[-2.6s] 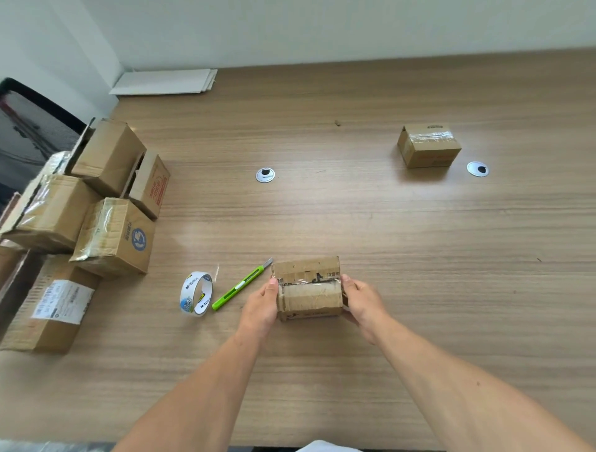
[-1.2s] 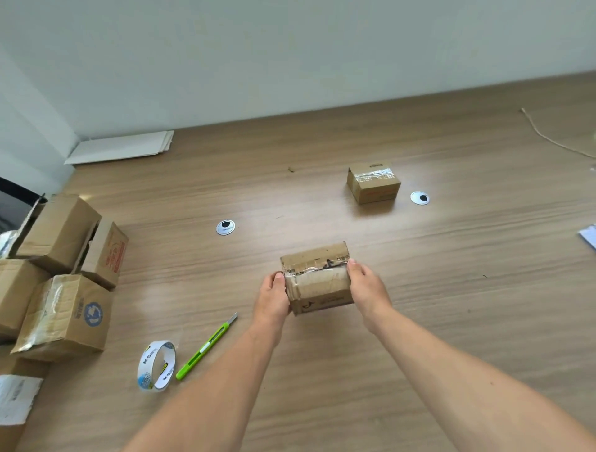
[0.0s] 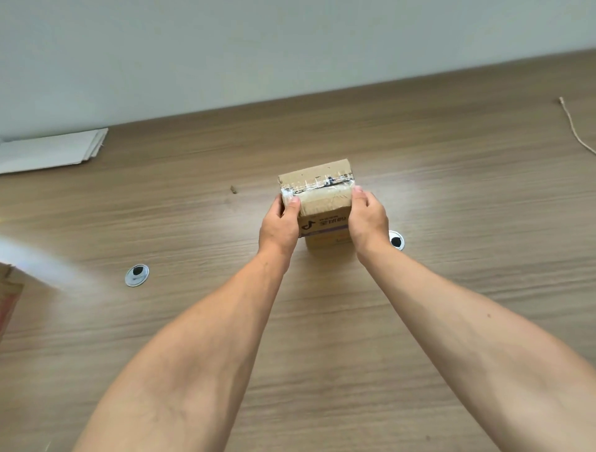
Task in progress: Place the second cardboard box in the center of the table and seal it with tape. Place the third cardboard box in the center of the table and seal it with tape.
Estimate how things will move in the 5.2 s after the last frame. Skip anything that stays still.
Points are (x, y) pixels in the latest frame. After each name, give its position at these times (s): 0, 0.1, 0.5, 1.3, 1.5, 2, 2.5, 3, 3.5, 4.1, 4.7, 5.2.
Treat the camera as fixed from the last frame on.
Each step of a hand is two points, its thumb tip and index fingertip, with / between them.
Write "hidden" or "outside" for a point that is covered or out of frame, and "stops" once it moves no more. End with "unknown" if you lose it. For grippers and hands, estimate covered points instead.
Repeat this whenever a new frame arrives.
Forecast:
taped cardboard box with round blue logo and white labels: outside outside outside outside outside outside outside outside outside outside outside (99, 374)
left hand: (297, 199)/(303, 193) (300, 198)/(304, 192) (305, 190)/(301, 192) (239, 273)/(237, 269) (188, 316)/(197, 310) (45, 451)/(65, 438) outside outside outside outside outside (43, 407)/(65, 407)
right hand: (358, 187)/(344, 198) (360, 189)/(347, 199) (357, 189)/(347, 194) (287, 279)/(281, 287) (233, 312)/(235, 322) (88, 410)/(99, 442) outside outside outside outside outside (89, 399)/(100, 381)

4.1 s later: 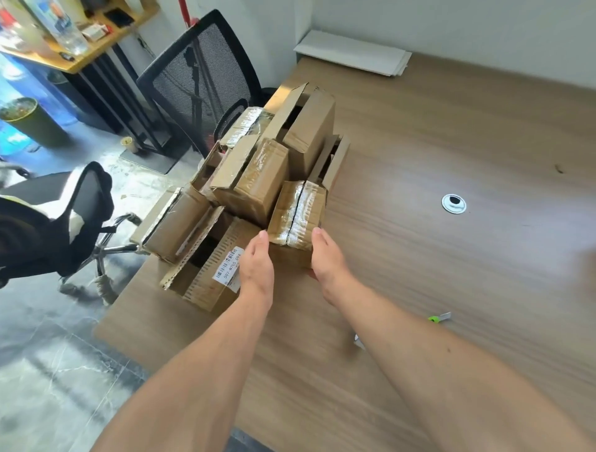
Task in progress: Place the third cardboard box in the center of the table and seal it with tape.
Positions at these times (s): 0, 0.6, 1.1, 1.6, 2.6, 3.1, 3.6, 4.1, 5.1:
taped cardboard box with round blue logo and white labels: (296, 222) (389, 228) (510, 279) (525, 317) (543, 331) (497, 347) (483, 345) (486, 355) (486, 355)
roll of clear tape with white printed core: (358, 341) (358, 341) (358, 341) (358, 341) (358, 341) (358, 341) (358, 341) (371, 326) (386, 293)
left hand: (265, 230)/(271, 229) (362, 240)/(367, 238) (483, 282)/(492, 292) (506, 321)/(512, 333) (526, 275)/(524, 301) (469, 308)/(476, 322) (431, 287)/(435, 304) (388, 297)/(366, 307) (397, 273)/(393, 291)
right hand: (313, 227)/(306, 224) (414, 243)/(391, 236) (550, 301)/(515, 286) (565, 344)/(552, 326) outside/(582, 349) (548, 326)/(532, 326) (550, 320)/(538, 323) (504, 281)/(491, 273) (412, 264)/(393, 275)

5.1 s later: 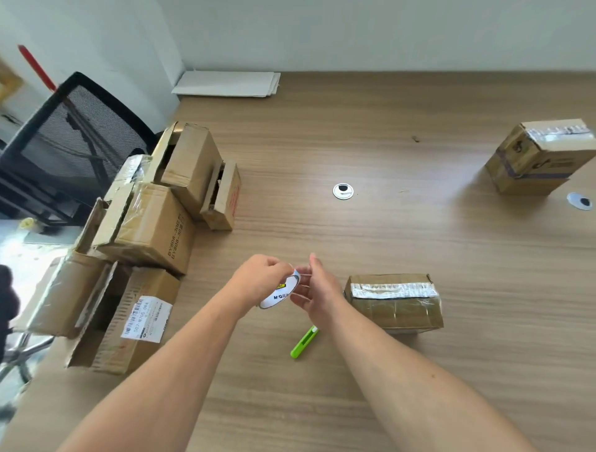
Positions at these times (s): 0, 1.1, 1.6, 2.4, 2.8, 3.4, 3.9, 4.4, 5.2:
taped cardboard box with round blue logo and white labels: (395, 304) (395, 304) (395, 304) (395, 304) (389, 319) (385, 309) (384, 310) (380, 311) (378, 310)
roll of clear tape with white printed core: (280, 290) (399, 289) (383, 300) (381, 303) (405, 302) (378, 293) (391, 294) (390, 296) (373, 297)
left hand: (290, 268)/(284, 286) (431, 270)/(419, 285) (418, 287)/(404, 295) (422, 287)/(409, 293) (438, 276)/(419, 290) (399, 273)/(378, 289) (416, 279)/(380, 295) (410, 281)/(382, 298) (400, 273)/(372, 293)
right hand: (309, 256)/(295, 271) (435, 282)/(436, 283) (451, 295)/(451, 296) (423, 301)/(428, 300) (424, 282)/(415, 287) (422, 281)/(421, 267) (409, 283)/(413, 283) (400, 286)/(404, 288) (388, 291)/(420, 277)

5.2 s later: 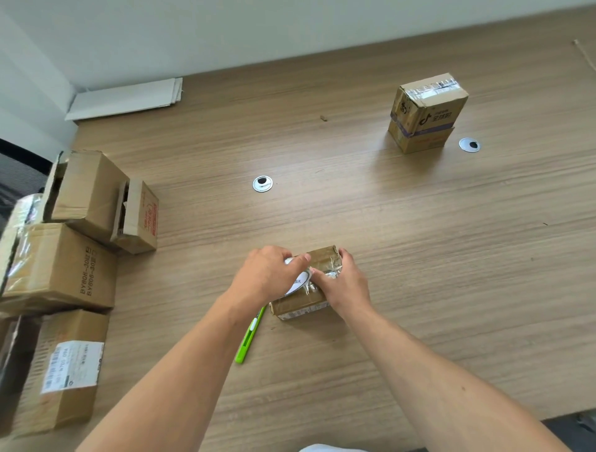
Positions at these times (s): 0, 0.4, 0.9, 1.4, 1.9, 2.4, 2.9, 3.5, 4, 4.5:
taped cardboard box with round blue logo and white labels: (306, 289) (307, 287) (305, 284) (303, 283) (300, 284) (301, 284) (314, 275) (332, 277) (348, 278) (345, 272)
roll of clear tape with white printed core: (294, 279) (288, 279) (258, 290) (256, 289) (246, 296) (252, 300) (274, 282) (340, 256) (372, 251) (342, 256)
left hand: (306, 250)/(283, 276) (294, 260)/(272, 283) (266, 270)/(236, 288) (266, 268)/(236, 289) (251, 277)/(222, 296) (255, 284)/(232, 303) (267, 265)/(266, 278) (336, 246)/(331, 263) (380, 236)/(365, 256) (345, 236)/(333, 260)
right hand: (309, 269)/(339, 248) (309, 270)/(338, 249) (310, 269)/(339, 248) (295, 273)/(338, 238) (297, 272)/(337, 237) (299, 272)/(338, 236) (326, 262)/(353, 237) (361, 258)/(364, 244) (365, 247)/(356, 242) (367, 248)/(357, 243)

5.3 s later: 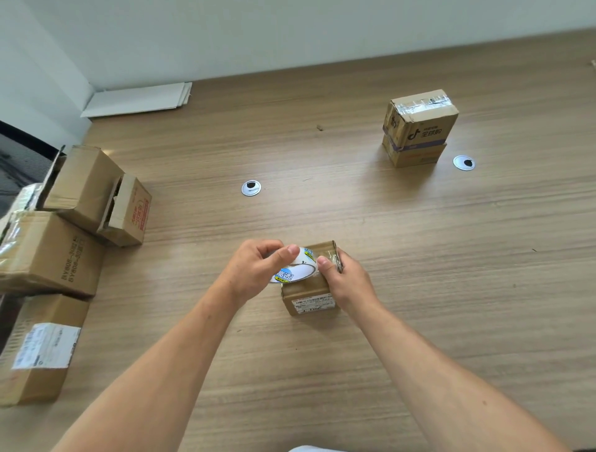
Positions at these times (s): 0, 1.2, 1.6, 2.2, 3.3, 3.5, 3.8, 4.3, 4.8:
roll of clear tape with white printed core: (294, 266) (267, 270) (258, 280) (275, 273) (323, 271) (315, 272) (301, 276) (304, 274) (287, 277)
left hand: (301, 246)/(270, 268) (271, 254)/(249, 275) (262, 265)/(239, 282) (278, 256)/(264, 277) (332, 256)/(315, 279) (323, 258)/(306, 279) (313, 258)/(293, 277) (308, 260)/(282, 279) (300, 263)/(269, 277)
right hand: (318, 254)/(319, 257) (305, 257)/(323, 259) (311, 255)/(325, 257) (321, 262)/(314, 271) (340, 266)/(328, 263) (339, 266)/(334, 258) (335, 264)/(339, 249) (324, 267)/(326, 268) (319, 265)/(328, 265)

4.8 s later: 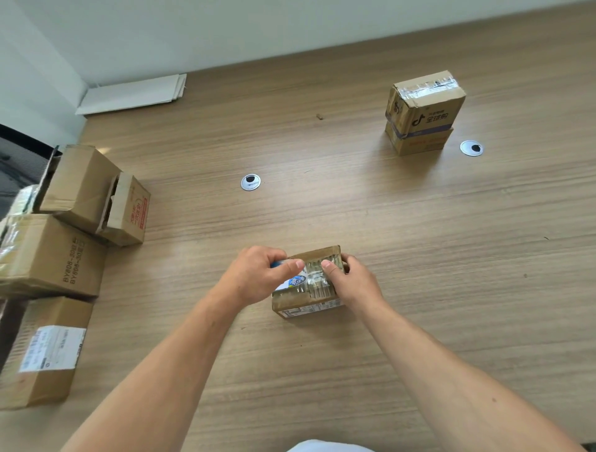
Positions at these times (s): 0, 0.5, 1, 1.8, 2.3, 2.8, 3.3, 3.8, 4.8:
taped cardboard box with round blue logo and white labels: (308, 284) (308, 286) (307, 283) (304, 282) (302, 283) (302, 282) (295, 281) (298, 286) (314, 284)
roll of clear tape with white printed core: (289, 276) (289, 275) (279, 277) (254, 283) (250, 283) (242, 294) (247, 282) (277, 267) (300, 266)
left hand: (301, 261)/(270, 276) (288, 256)/(277, 281) (288, 258)/(269, 277) (258, 266)/(229, 285) (246, 271)/(225, 290) (243, 278)/(223, 299) (250, 260)/(237, 279) (283, 258)/(282, 254) (308, 248)/(289, 264)
right hand: (321, 261)/(331, 260) (313, 265)/(334, 261) (304, 266)/(343, 239) (303, 267)/(343, 227) (294, 270)/(321, 240) (296, 270)/(322, 243) (305, 269)/(320, 251) (323, 267)/(333, 249) (329, 252)/(331, 244)

